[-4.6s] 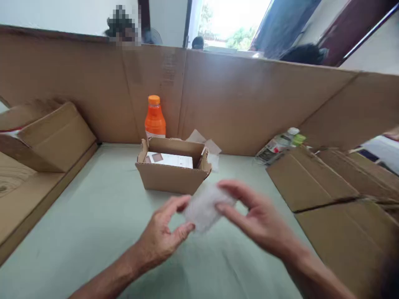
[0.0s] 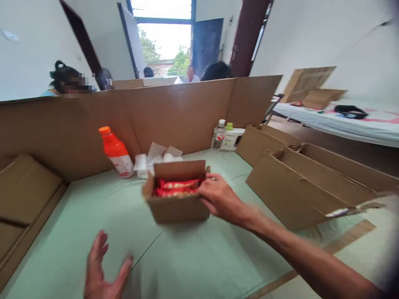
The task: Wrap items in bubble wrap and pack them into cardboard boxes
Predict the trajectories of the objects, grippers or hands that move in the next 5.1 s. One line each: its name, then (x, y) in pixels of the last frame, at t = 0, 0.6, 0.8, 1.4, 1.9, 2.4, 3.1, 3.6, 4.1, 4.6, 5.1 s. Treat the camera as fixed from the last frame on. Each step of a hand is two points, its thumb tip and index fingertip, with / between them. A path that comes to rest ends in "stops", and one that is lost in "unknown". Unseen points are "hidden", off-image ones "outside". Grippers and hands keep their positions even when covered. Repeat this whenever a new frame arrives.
cardboard box with red snack packets: (178, 194) (138, 220) (132, 194) (137, 190) (134, 188) (134, 188) (134, 188) (139, 185) (139, 181) stops
long bubble wrap strip: (168, 158) (168, 158) (168, 158) (172, 158) (175, 248) (141, 252) (135, 247) (135, 247) (126, 257) (140, 281) (144, 268)
left hand: (131, 255)/(101, 234) (121, 260)/(118, 260) (118, 219)/(115, 214) (126, 215)/(122, 210) (148, 251)/(141, 229) (126, 253)/(127, 246) (111, 210)/(98, 199) (128, 209)/(125, 203) (93, 270)/(89, 256) (112, 252)/(110, 242) (134, 225)/(138, 222)
right hand: (201, 195)/(200, 198) (175, 226)/(169, 217) (171, 204)/(163, 194) (174, 159)/(173, 158) (184, 231)/(179, 227) (151, 268)/(145, 255) (167, 195)/(168, 181) unknown

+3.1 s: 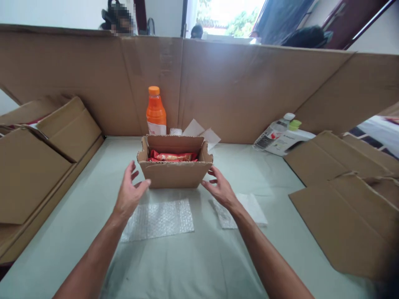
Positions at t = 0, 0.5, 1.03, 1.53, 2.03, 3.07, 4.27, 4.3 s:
cardboard box with red snack packets: (175, 164) (179, 163) (182, 159) stops
long bubble wrap strip: (159, 219) (159, 219) (153, 223) (166, 250) (171, 242) (121, 267) (183, 250) (182, 251)
white bubble wrap sheet: (242, 211) (242, 211) (242, 211) (242, 211) (242, 211) (236, 271) hidden hidden
left hand: (150, 179)/(137, 163) (163, 182)/(159, 175) (124, 221)/(121, 208) (141, 214)/(139, 204) (164, 199)/(167, 196) (116, 249)/(120, 230) (177, 267)/(166, 239) (177, 267)/(166, 239)

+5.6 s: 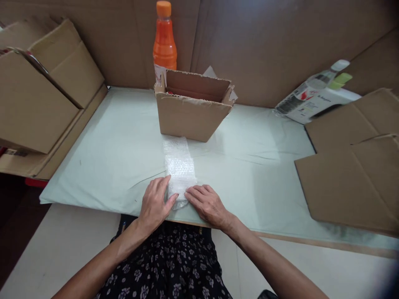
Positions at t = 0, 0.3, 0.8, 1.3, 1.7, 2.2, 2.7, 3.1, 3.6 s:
long bubble wrap strip: (180, 170) (181, 172) (181, 171) (179, 169) (174, 191) (205, 164) (216, 82) (193, 115) (186, 114)
left hand: (174, 193)/(172, 177) (173, 194)/(176, 182) (173, 195)/(179, 184) (168, 178)/(163, 166) (172, 187)/(167, 170) (182, 145)/(185, 115) (170, 122)/(181, 121) (172, 115)/(182, 114) (172, 116)/(181, 113)
right hand: (191, 199)/(184, 196) (191, 190)/(184, 187) (189, 190)/(180, 186) (187, 181)/(181, 175) (181, 191)/(184, 173) (211, 160)/(210, 161) (218, 78)/(218, 84) (189, 112)/(188, 116) (199, 112)/(196, 117)

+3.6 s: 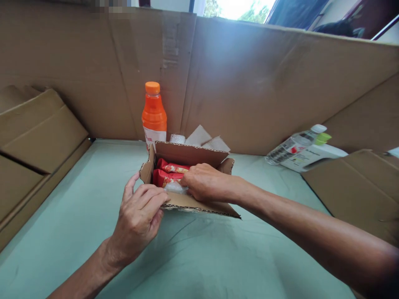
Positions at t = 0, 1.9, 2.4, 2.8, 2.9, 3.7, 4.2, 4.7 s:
cardboard box with red snack packets: (187, 179) (79, 139) (81, 147) stops
cardboard box with purple tissue packs: (390, 278) (390, 278) (390, 278) outside outside (196, 221) hidden hidden
rectangular bubble wrap sheet: hidden hidden hidden hidden hidden (196, 167) (199, 159) (237, 194)
left hand: (157, 201)/(169, 199) (95, 174)/(76, 163) (111, 208)/(103, 191) unknown

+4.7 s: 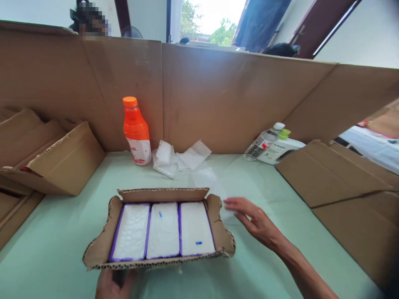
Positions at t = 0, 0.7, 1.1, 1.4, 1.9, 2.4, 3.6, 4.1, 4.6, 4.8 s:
cardboard box with purple tissue packs: hidden (166, 205) (167, 206) (167, 206) (169, 210) (175, 226) stops
rectangular bubble wrap sheet: (213, 189) (233, 230) (211, 276) (170, 283) (174, 269) (173, 265) (190, 296) (181, 212) (176, 192) (174, 195)
right hand: (235, 213)/(224, 208) (227, 250)/(216, 228) outside/(180, 289) (170, 292)/(163, 264) (205, 240)/(205, 214) (186, 283)/(174, 266) (222, 274)/(220, 266) (251, 225)/(236, 198) (212, 194)/(201, 191) (203, 189)/(191, 191)

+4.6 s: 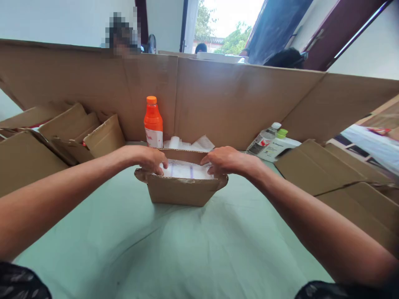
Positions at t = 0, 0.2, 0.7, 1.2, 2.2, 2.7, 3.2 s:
cardboard box with purple tissue packs: (184, 180) (184, 180) (184, 180) (158, 183) (97, 180) stops
rectangular bubble wrap sheet: (184, 169) (183, 170) (184, 171) (155, 175) (26, 185) hidden hidden
cardboard box with red and beige packets: (365, 208) (365, 208) (365, 208) (365, 208) (365, 208) (365, 208) outside
right hand: (212, 171)/(203, 169) (204, 166)/(196, 168) (218, 190)/(217, 183) (184, 191)/(186, 185) (92, 229)/(87, 221) (247, 198)/(246, 191) (372, 226)/(388, 240)

